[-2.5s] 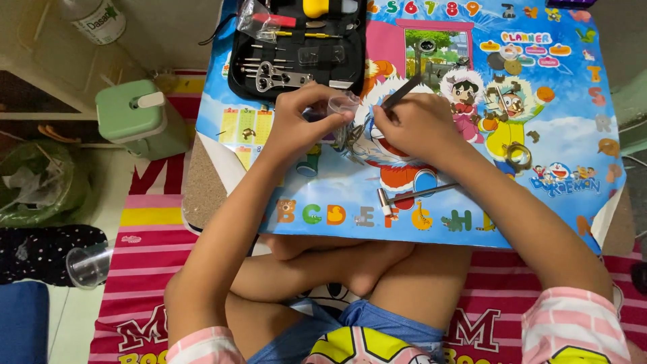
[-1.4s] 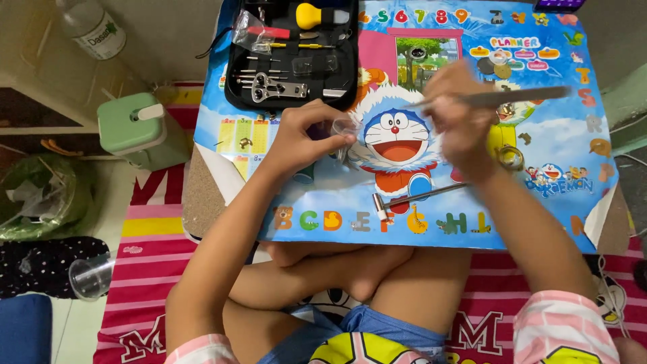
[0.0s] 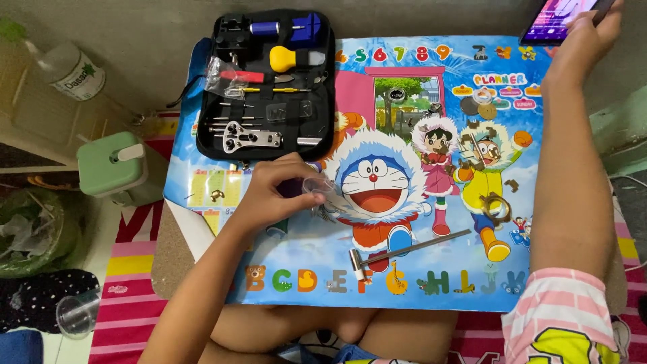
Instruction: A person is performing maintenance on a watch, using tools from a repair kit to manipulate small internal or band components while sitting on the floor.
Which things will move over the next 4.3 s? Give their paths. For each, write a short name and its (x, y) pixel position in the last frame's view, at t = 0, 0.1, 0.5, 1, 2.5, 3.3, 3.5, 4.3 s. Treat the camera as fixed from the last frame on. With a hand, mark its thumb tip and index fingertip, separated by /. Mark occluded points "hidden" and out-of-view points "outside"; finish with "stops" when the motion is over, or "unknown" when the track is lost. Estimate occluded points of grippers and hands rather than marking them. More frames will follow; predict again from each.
metal tweezers: (604, 10) (611, 14) (634, 23) (601, 17) hidden (404, 92) (377, 121) (335, 187)
small clear plastic bag: (319, 192) (320, 192) (317, 192) (317, 191) (314, 187) (297, 182) (292, 179) (291, 177)
left hand: (325, 203)/(325, 183) (324, 204)/(325, 184) (321, 203)/(322, 185) (322, 201)/(322, 186) (320, 195)/(319, 180) (303, 188)/(302, 173) (300, 182)/(300, 171) (301, 178)/(295, 167)
right hand: (586, 24)/outside (596, 24)/outside (600, 41)/(621, 8) (592, 25)/outside outside (391, 95)/(380, 106) (355, 123)/(345, 134) (310, 196)/(312, 188)

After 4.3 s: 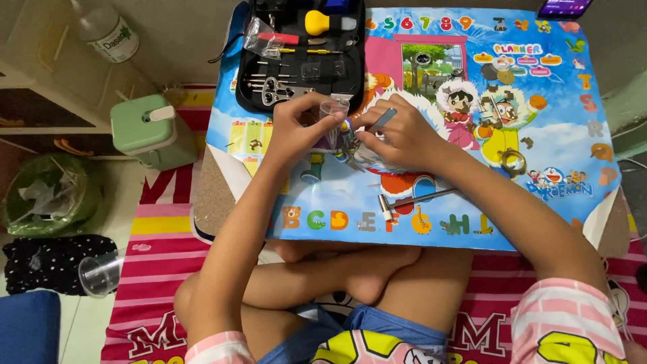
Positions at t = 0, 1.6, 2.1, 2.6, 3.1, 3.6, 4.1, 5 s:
metal tweezers: (378, 124) hidden (558, 45) (506, 84) (422, 148) (397, 136) (389, 143) (436, 126)
small clear plastic bag: (335, 117) (335, 118) (336, 120) (336, 119) (327, 115) (326, 114) (333, 117) (348, 136)
left hand: (345, 117)/(339, 108) (346, 116)/(339, 113) (342, 124)/(340, 114) (341, 123)/(340, 114) (340, 111)/(333, 106) (334, 114)/(334, 107) (342, 119)/(339, 116) (360, 141)/(352, 134)

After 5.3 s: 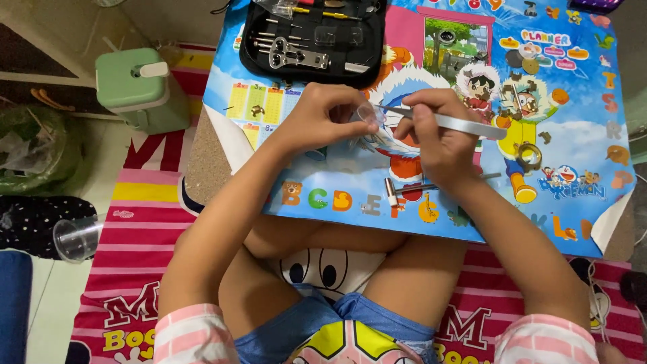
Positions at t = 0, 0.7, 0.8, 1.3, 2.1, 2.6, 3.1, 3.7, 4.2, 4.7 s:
metal tweezers: (443, 121) (628, 16) (628, 10) hidden hidden hidden (424, 70) (560, 22) hidden hidden
small clear plastic bag: (368, 120) (369, 120) (372, 120) (372, 123) (370, 124) (368, 119) (359, 112) (358, 108) (353, 105) (352, 102)
left hand: (378, 130)/(371, 119) (375, 131)/(372, 118) (376, 131)/(373, 119) (373, 134)/(371, 122) (371, 136)/(370, 121) (373, 128)/(368, 120) (368, 121)/(363, 111) (363, 115)/(364, 104) (358, 112)/(359, 100) (356, 109)/(358, 99)
right hand: (418, 105)/(403, 106) (640, 10)/outside outside outside outside outside (420, 65)/(412, 59) (545, 26)/(548, 7) outside outside

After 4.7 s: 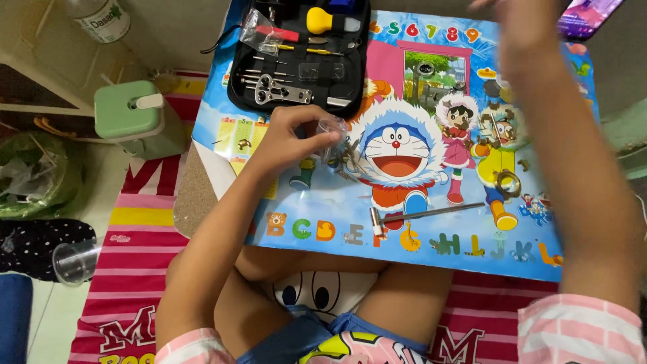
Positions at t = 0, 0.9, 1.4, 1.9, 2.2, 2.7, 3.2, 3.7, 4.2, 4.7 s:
metal tweezers: hidden (454, 68) (573, 26) (498, 64) (436, 95) (500, 84) (401, 120) (395, 117) (593, 25) hidden
small clear plastic bag: (333, 133) (331, 136) (331, 134) (329, 127) (328, 127) (326, 131) (328, 128) (322, 125) (324, 123) (325, 118)
left hand: (336, 140)/(339, 129) (336, 141)/(335, 133) (335, 140)/(335, 133) (336, 130)/(335, 125) (336, 131)/(335, 124) (334, 135)/(334, 128) (338, 133)/(333, 129) (335, 127)/(331, 122) (330, 126)/(330, 121) (330, 122)/(332, 116)
right hand: outside (447, 66)/(442, 62) outside outside (411, 117)/(432, 91) (474, 102)/(493, 77) (388, 129)/(394, 117) (382, 123)/(385, 121) (560, 35)/(572, 27) outside

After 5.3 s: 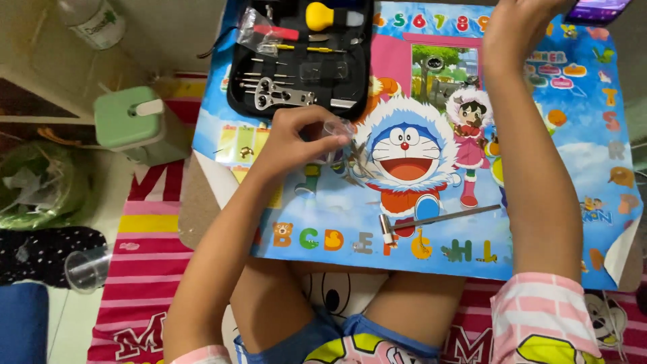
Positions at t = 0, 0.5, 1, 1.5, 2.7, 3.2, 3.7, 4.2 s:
metal tweezers: hidden hidden hidden (423, 96) (386, 137) (375, 132) (375, 134) (394, 126)
small clear plastic bag: (339, 135) (342, 140) (337, 141) (336, 144) (335, 144) (335, 147) (340, 148) (335, 151)
right hand: (498, 5)/outside outside outside (419, 121)/(415, 121) (372, 137)/(390, 161) (363, 143)/(382, 164) (365, 141)/(383, 161) (377, 136)/(392, 158)

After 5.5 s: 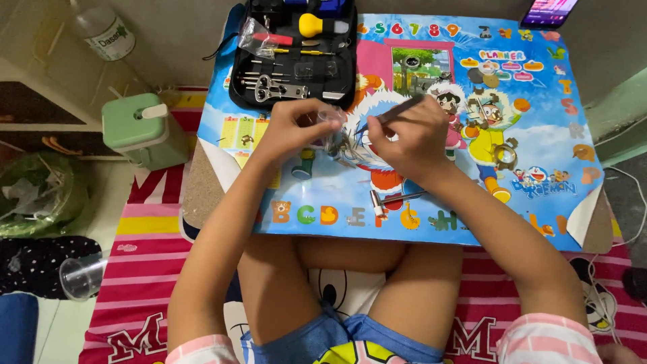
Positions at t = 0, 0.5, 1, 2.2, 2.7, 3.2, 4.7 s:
metal tweezers: (392, 113) (372, 117) (362, 132) (373, 119) (367, 125) (366, 121) (492, 53)
small clear plastic bag: (332, 121) (329, 118) (328, 117) (332, 124) (333, 124) (333, 123) (338, 138)
left hand: (342, 128)/(338, 118) (338, 122)/(334, 115) (337, 121)/(333, 114) (341, 128)/(340, 121) (341, 127)/(341, 121) (340, 128)/(340, 120) (343, 146)/(345, 135)
right hand: (365, 115)/(384, 136) (359, 120)/(374, 140) (350, 132)/(372, 152) (356, 126)/(373, 147) (353, 131)/(371, 149) (357, 127)/(372, 145) (471, 52)/(446, 60)

